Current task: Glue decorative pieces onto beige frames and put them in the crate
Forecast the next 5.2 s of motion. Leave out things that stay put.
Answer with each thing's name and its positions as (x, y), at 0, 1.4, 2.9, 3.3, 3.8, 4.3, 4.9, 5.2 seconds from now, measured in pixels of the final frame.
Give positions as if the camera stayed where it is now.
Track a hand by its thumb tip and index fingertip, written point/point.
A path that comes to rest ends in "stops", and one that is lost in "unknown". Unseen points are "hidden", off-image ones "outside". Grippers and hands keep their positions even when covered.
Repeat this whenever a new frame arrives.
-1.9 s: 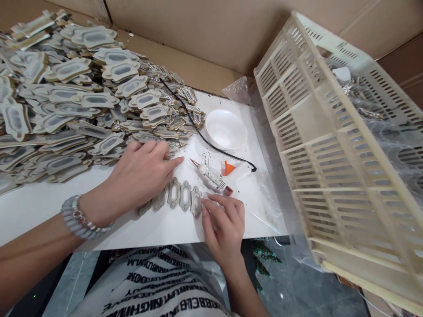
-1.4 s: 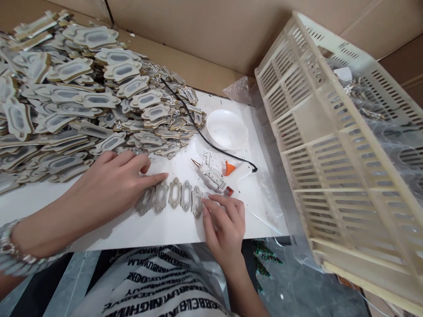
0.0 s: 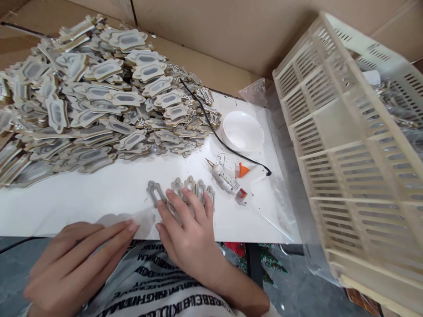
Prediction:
white hot glue gun: (228, 180) (228, 180) (228, 180) (228, 179) (261, 155) (259, 137) (276, 140) (256, 167)
beige ornate frame: (177, 190) (177, 190) (177, 190) (175, 192) (195, 185) (222, 168) (209, 157) (189, 136)
left hand: (120, 237)/(142, 234) (147, 204)/(158, 199) (151, 209)/(166, 197) (173, 205)/(176, 178) (194, 197)/(192, 155) (224, 188)/(224, 152) (215, 157)/(207, 147) (192, 133)/(185, 123)
right hand: (159, 223)/(157, 206) (168, 218)/(160, 209) (256, 182)/(244, 170) (252, 179)/(232, 168) (249, 179)/(245, 158) (225, 157)/(229, 158) (239, 157)/(232, 157) (227, 177)/(235, 182)

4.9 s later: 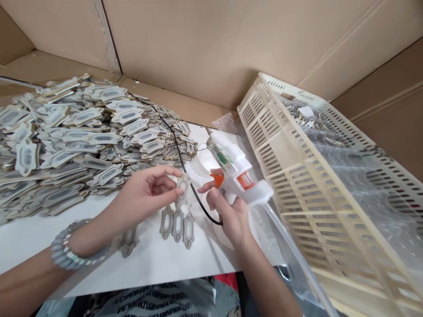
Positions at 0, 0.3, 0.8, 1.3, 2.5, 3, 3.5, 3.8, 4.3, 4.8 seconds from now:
white hot glue gun: (235, 172) (222, 196) (212, 201) (210, 201) (212, 202) (212, 200) (213, 201) (215, 199) (220, 204) (206, 211)
beige ornate frame: (182, 190) (164, 172) (159, 170) (158, 171) (158, 171) (158, 172) (158, 172) (159, 172) (152, 165) (149, 162)
left hand: (187, 190)/(182, 179) (165, 169)/(162, 159) (162, 166)/(160, 155) (161, 170)/(160, 156) (161, 170)/(160, 156) (161, 171)/(160, 157) (162, 171)/(161, 158) (163, 172)/(162, 159) (153, 163)/(147, 154) (152, 161)/(145, 152)
right hand: (207, 188)/(204, 186) (199, 207)/(207, 211) (197, 211)/(196, 205) (196, 210)/(196, 207) (197, 209)/(197, 207) (196, 208)/(200, 209) (194, 207)/(202, 210) (198, 205)/(203, 210) (199, 209)/(206, 213) (196, 219)/(200, 224)

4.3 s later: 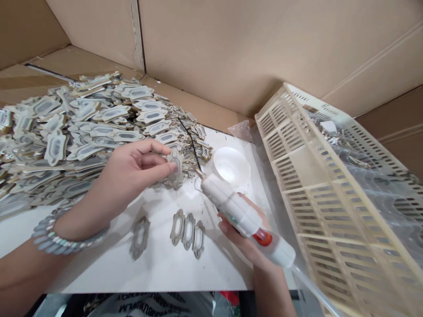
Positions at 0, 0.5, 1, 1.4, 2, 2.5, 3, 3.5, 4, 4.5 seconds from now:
white hot glue gun: (241, 217) (222, 221) (223, 220) (231, 208) (250, 191) (249, 190) (256, 193) (251, 202) (227, 211) (226, 210)
beige ornate frame: (175, 167) (173, 165) (174, 164) (171, 162) (133, 100) (144, 96) stops
beige ornate frame: (139, 237) (139, 237) (139, 237) (139, 237) (139, 237) (139, 237) (153, 203) (168, 167) stops
left hand: (177, 166)/(170, 155) (176, 164)/(168, 153) (176, 165)/(170, 155) (173, 160)/(167, 150) (135, 101)/(121, 75) (150, 82)/(138, 75) unknown
right hand: (217, 219)/(223, 223) (211, 228)/(216, 234) (212, 228)/(217, 234) (217, 215)/(218, 220) (228, 202)/(228, 200) (231, 201)/(231, 198) (232, 202)/(232, 197) (225, 211)/(227, 215) (215, 215)/(221, 226) (215, 214)/(222, 228)

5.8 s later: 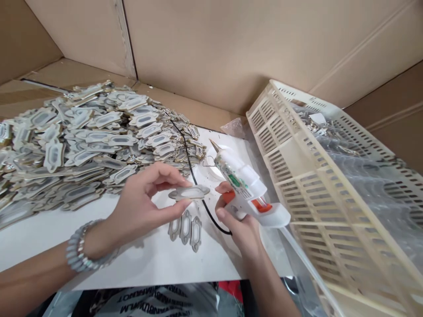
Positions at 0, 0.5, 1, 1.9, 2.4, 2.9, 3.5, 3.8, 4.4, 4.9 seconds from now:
white hot glue gun: (243, 185) (236, 187) (234, 196) (246, 192) (250, 190) (220, 211) (216, 210) (217, 210) (229, 192) (232, 195)
beige ornate frame: (189, 193) (203, 207) (199, 217) (188, 198) (186, 199) (149, 159) (153, 166) (150, 164) (150, 166) (152, 171)
left hand: (188, 201)/(183, 186) (197, 201)/(185, 192) (197, 207)/(207, 210) (185, 212)/(199, 168) (184, 212)/(198, 169) (162, 171)/(156, 146) (168, 177)/(164, 154) (164, 175)/(154, 153) (164, 175)/(150, 153) (162, 173)/(163, 174)
right hand: (211, 205)/(214, 193) (205, 213)/(206, 200) (210, 220)/(197, 223) (222, 213)/(213, 204) (225, 213)/(216, 204) (199, 232)/(204, 218) (195, 231)/(202, 216) (194, 231)/(203, 217) (204, 204)/(207, 206) (206, 207)/(208, 207)

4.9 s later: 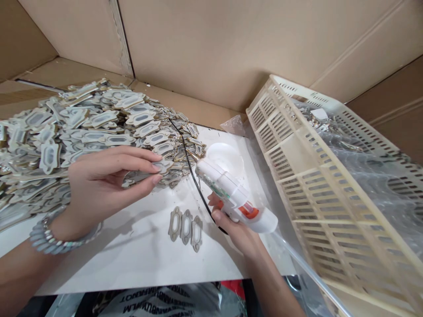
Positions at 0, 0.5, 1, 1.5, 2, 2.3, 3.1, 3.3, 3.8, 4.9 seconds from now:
white hot glue gun: (233, 194) (249, 185) (249, 184) (249, 182) (249, 179) (247, 179) (242, 187) (229, 194) (208, 203) (213, 197)
beige ornate frame: (149, 171) (132, 121) (135, 100) (129, 101) stops
beige ornate frame: (175, 224) (175, 224) (175, 224) (175, 224) (175, 224) (178, 224) (168, 179) (153, 169) stops
left hand: (160, 173)/(160, 174) (148, 126)/(132, 108) (154, 118)/(144, 91) (169, 189)/(186, 188) (163, 222)/(194, 217) (170, 224)/(190, 212) (164, 185)/(170, 186) (155, 174)/(160, 175) (152, 172)/(156, 173) (154, 173)/(155, 176)
right hand: (206, 207)/(208, 207) (229, 202)/(220, 199) (232, 204)/(222, 200) (233, 200)/(223, 196) (232, 196)/(223, 194) (231, 196)/(220, 194) (220, 203)/(215, 199) (205, 209)/(209, 208) (195, 216)/(202, 218) (199, 208)/(206, 213)

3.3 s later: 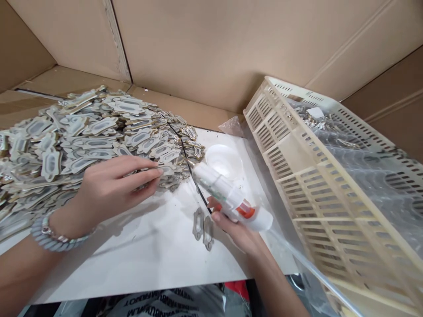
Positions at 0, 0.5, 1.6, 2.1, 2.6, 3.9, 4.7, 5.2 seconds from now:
white hot glue gun: (229, 195) (208, 205) (213, 198) (227, 192) (227, 195) (214, 214) (207, 218) (208, 217)
beige ornate frame: (153, 173) (152, 172) (152, 171) (191, 209) (193, 211) (146, 170) (145, 176) (145, 176)
left hand: (156, 178)/(160, 178) (153, 176)/(156, 177) (154, 177)/(155, 180) (183, 215)/(183, 210) (184, 220)/(183, 214) (157, 178)/(150, 156) (156, 182)/(151, 168) (155, 183)/(150, 167)
right hand: (205, 211)/(209, 210) (195, 218)/(203, 220) (200, 210)/(206, 215) (199, 215)/(201, 200) (199, 217)/(198, 201) (192, 233)/(198, 222) (190, 237)/(199, 228) (191, 237)/(200, 228)

